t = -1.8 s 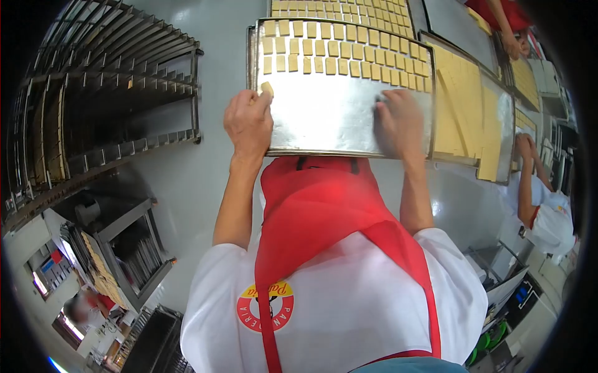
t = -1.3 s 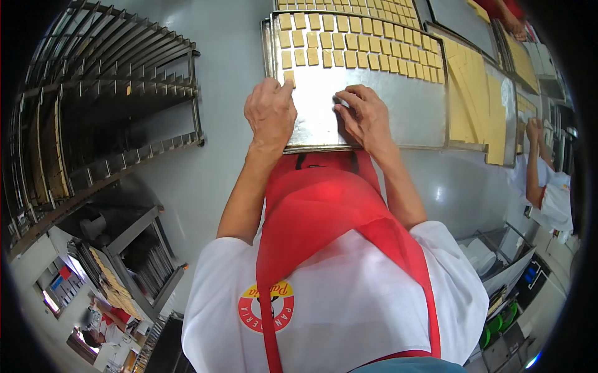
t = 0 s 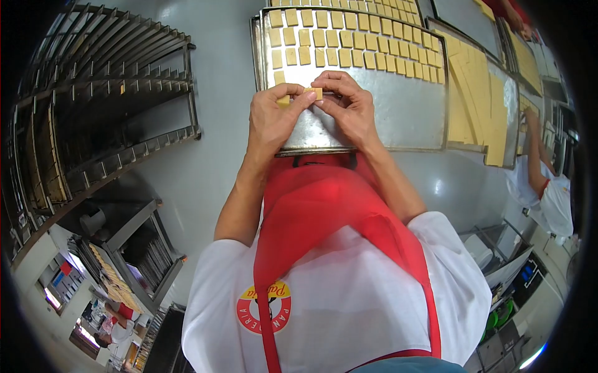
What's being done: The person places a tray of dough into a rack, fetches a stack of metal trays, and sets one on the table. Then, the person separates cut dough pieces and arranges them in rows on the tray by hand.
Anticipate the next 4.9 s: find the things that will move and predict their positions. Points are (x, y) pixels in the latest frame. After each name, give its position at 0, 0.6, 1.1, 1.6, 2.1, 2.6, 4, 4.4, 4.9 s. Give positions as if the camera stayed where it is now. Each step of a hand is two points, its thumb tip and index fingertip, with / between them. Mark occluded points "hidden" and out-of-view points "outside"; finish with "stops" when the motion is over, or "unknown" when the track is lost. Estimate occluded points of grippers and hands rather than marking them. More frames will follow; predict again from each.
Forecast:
rectangular dough piece: (284, 99) (294, 80) stops
rectangular dough piece: (314, 93) (313, 85) (306, 77) stops
rectangular dough piece: hidden hidden hidden (321, 99) (320, 86) (319, 77) stops
stack of cut dough pieces: hidden hidden hidden hidden hidden hidden (452, 62) (472, 55) (424, 112)
left hand: (309, 95)/(305, 96) (291, 97)/(295, 91) (289, 95)/(295, 85) (330, 106)/(329, 76) (326, 97)/(319, 87) (320, 92)/(321, 86) (410, 115)/(406, 107) (420, 118)/(414, 105) (389, 128)/(381, 118)
right hand: (318, 104)/(314, 86) (317, 95)/(315, 82) (312, 88)/(310, 79) (331, 95)/(323, 98) (341, 90)/(340, 83) (338, 88)/(337, 83) (458, 69)/(448, 52) (466, 67)/(464, 59) (422, 115)/(418, 98)

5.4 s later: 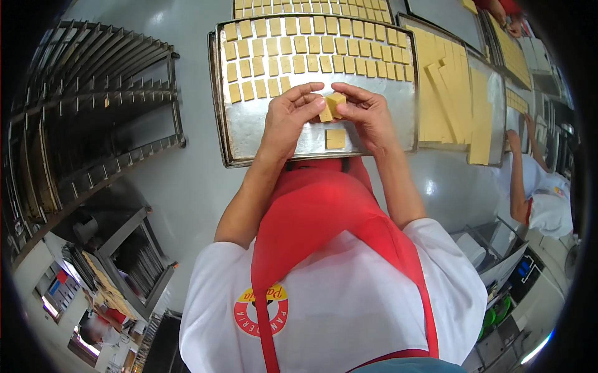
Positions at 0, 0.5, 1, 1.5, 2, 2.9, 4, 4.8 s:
rectangular dough piece: hidden hidden (301, 102) (300, 87) stops
rectangular dough piece: hidden (362, 85) (331, 99) (323, 93) (314, 84) stops
rectangular dough piece: hidden hidden hidden hidden hidden (337, 99) (339, 83) (339, 82)
stack of cut dough pieces: (332, 106) (329, 122) (329, 126) (329, 126) (329, 126) (329, 126) (329, 126) hidden
left hand: (324, 104)/(322, 89) (324, 116)/(315, 115) (329, 100)/(324, 100) (303, 98)/(301, 91) (299, 99)/(300, 90) (343, 112)/(327, 88) (325, 96)/(323, 90) (359, 107)/(356, 106)
right hand: (339, 108)/(332, 91) (369, 86)/(358, 75) (328, 110)/(327, 91) (326, 99)/(327, 82) (316, 94)/(318, 80) (345, 100)/(344, 99) (340, 107)/(344, 94) (361, 117)/(363, 99)

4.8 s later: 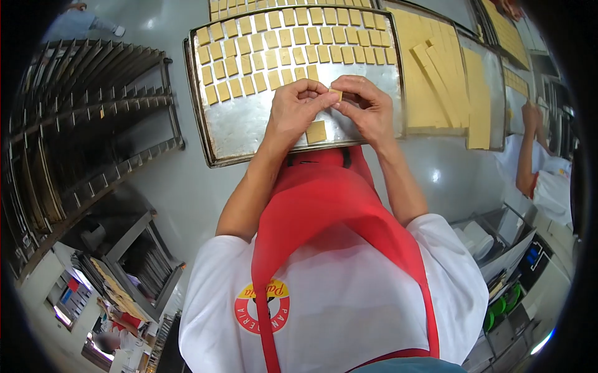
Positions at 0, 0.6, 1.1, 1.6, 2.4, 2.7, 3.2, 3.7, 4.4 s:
rectangular dough piece: (335, 95) (351, 83) (340, 73) stops
rectangular dough piece: hidden hidden hidden hidden (336, 96) (363, 91) (353, 76) stops
rectangular dough piece: hidden hidden hidden hidden (366, 93) (372, 93) (366, 77) stops
left hand: (332, 95)/(330, 95) (331, 88)/(332, 85) (326, 86)/(328, 83) (291, 93)/(291, 85) (365, 97)/(357, 96) (366, 93)/(363, 94) (355, 90)/(356, 87) (358, 91)/(363, 76) (382, 100)/(374, 85)
right hand: (336, 105)/(336, 86) (353, 90)/(355, 73) (346, 84)/(345, 70) (338, 138)/(309, 123) (364, 103)/(366, 86) (372, 101)/(374, 82) (370, 86)/(373, 73) (371, 83)/(376, 72) (391, 93)/(389, 87)

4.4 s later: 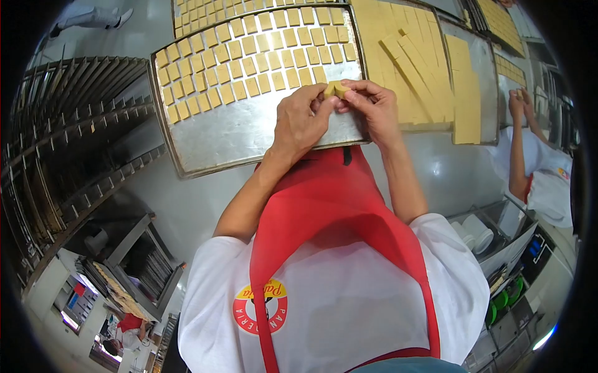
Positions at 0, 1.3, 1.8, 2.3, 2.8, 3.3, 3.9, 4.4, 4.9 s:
rectangular dough piece: (329, 90) (332, 74) stops
rectangular dough piece: (342, 90) (345, 73) stops
rectangular dough piece: hidden hidden hidden (275, 120) (259, 143) (353, 79) (358, 81) (356, 82) (327, 88)
short strip of cut dough: hidden (404, 34) (404, 37) (268, 125) (251, 136) (283, 136) (300, 133) (278, 139) (169, 140)
left hand: (334, 103)/(326, 88) (331, 94)/(325, 88) (317, 106)/(309, 87) (273, 127)/(275, 107) (272, 138)/(275, 135) (288, 141)/(289, 131) (305, 138)/(304, 131) (283, 142)/(281, 135) (174, 150)/(173, 148)
right hand: (346, 94)/(344, 87) (420, 48)/(396, 27) (400, 42)/(396, 27) (294, 120)/(290, 102) (283, 143)/(277, 127) (354, 83)/(359, 65) (356, 85)/(356, 64) (350, 87)/(351, 68) (243, 147)/(241, 134)

